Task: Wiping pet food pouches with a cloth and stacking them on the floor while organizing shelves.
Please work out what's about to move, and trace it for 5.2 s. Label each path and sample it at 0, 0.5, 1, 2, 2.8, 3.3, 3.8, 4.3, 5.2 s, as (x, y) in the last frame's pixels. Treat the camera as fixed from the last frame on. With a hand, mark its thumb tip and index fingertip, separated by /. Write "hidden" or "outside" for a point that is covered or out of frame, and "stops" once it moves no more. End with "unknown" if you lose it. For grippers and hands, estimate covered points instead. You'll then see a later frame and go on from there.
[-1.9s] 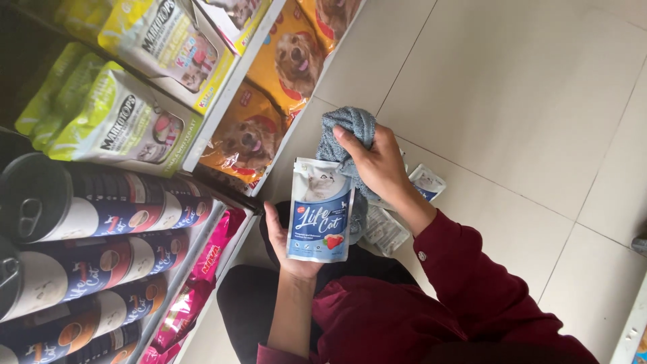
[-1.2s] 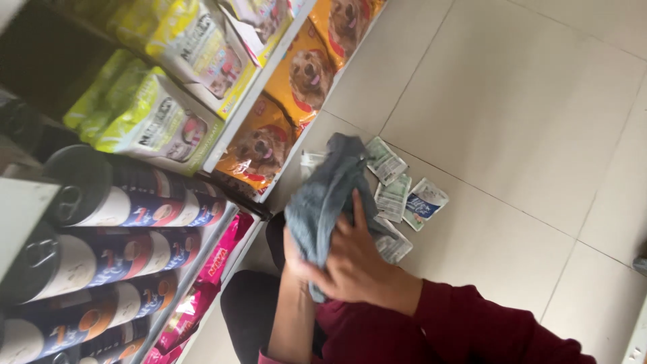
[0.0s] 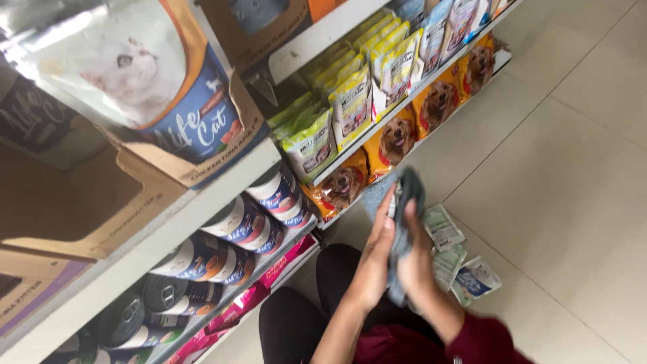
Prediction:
grey-blue cloth: (406, 217) (369, 217) (391, 275) (429, 213) (428, 250) (360, 277) (285, 301) (297, 281) (312, 290)
light blue Life Cat pouch: (393, 207) (408, 224) (405, 219) (389, 196) (401, 223) (151, 205) (42, 122) (117, 133) (75, 106)
left hand: (389, 220)/(395, 189) (435, 253)/(414, 188) (390, 182)/(346, 151) (442, 237)/(423, 208) (390, 219)/(380, 205) (42, 243)/(41, 210) outside (68, 114)/(31, 107) (143, 166)/(147, 168)
right hand: (409, 216)/(392, 205) (435, 185)/(420, 190) (420, 214)/(407, 222) (442, 218)/(437, 206) (463, 197)/(438, 201) (381, 222)/(371, 238) (297, 264)/(290, 247) (306, 253)/(303, 239) (315, 240)/(303, 248)

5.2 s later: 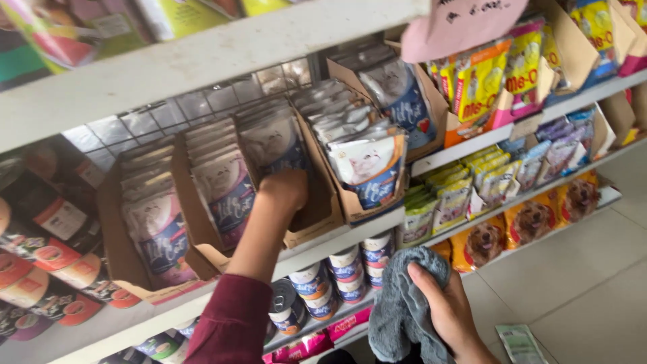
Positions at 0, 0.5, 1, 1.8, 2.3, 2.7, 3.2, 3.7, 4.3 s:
grey-blue cloth: (402, 308) (479, 291) outside outside outside (500, 351) (494, 302) (481, 308) (511, 280)
green and navy Life Cat pouch: outside outside outside outside (522, 338) (471, 315) (484, 273) (469, 271) (460, 310)
left hand: (295, 189)/(293, 191) (452, 309)/(432, 296) outside outside (486, 340)/(483, 338) (442, 299)/(464, 303) (455, 276)/(485, 276) (444, 281)/(473, 293) (442, 301)/(475, 305)
right hand: (414, 272)/(401, 275) (486, 272)/(475, 267) (537, 361)/outside outside (512, 343)/(508, 352) (489, 323)/(492, 322) (463, 317)/(482, 288) (457, 321)/(470, 296) (496, 272)/(474, 271)

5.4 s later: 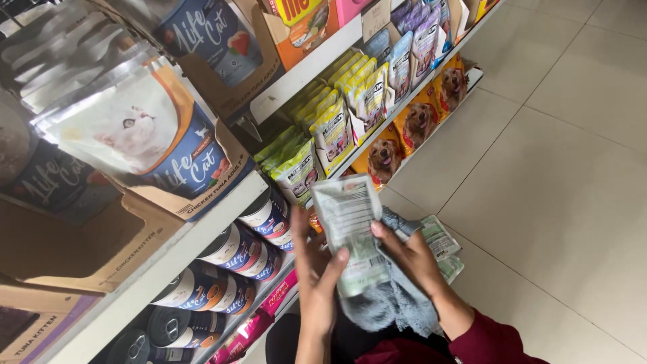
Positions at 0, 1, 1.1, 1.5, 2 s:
grey-blue cloth: (394, 288) (350, 271) (347, 274) (375, 263) (407, 303)
green and navy Life Cat pouch: (352, 235) (320, 236) (319, 235) (348, 233) (362, 260)
left hand: (348, 255)/(301, 209) (309, 249)/(313, 208) (306, 257)/(317, 213) (347, 237)/(340, 202) (343, 250)/(360, 247)
right hand: (376, 229)/(363, 224) (336, 318)/(341, 278) (340, 306)/(333, 283) (360, 269)/(357, 296) (391, 222)/(379, 237)

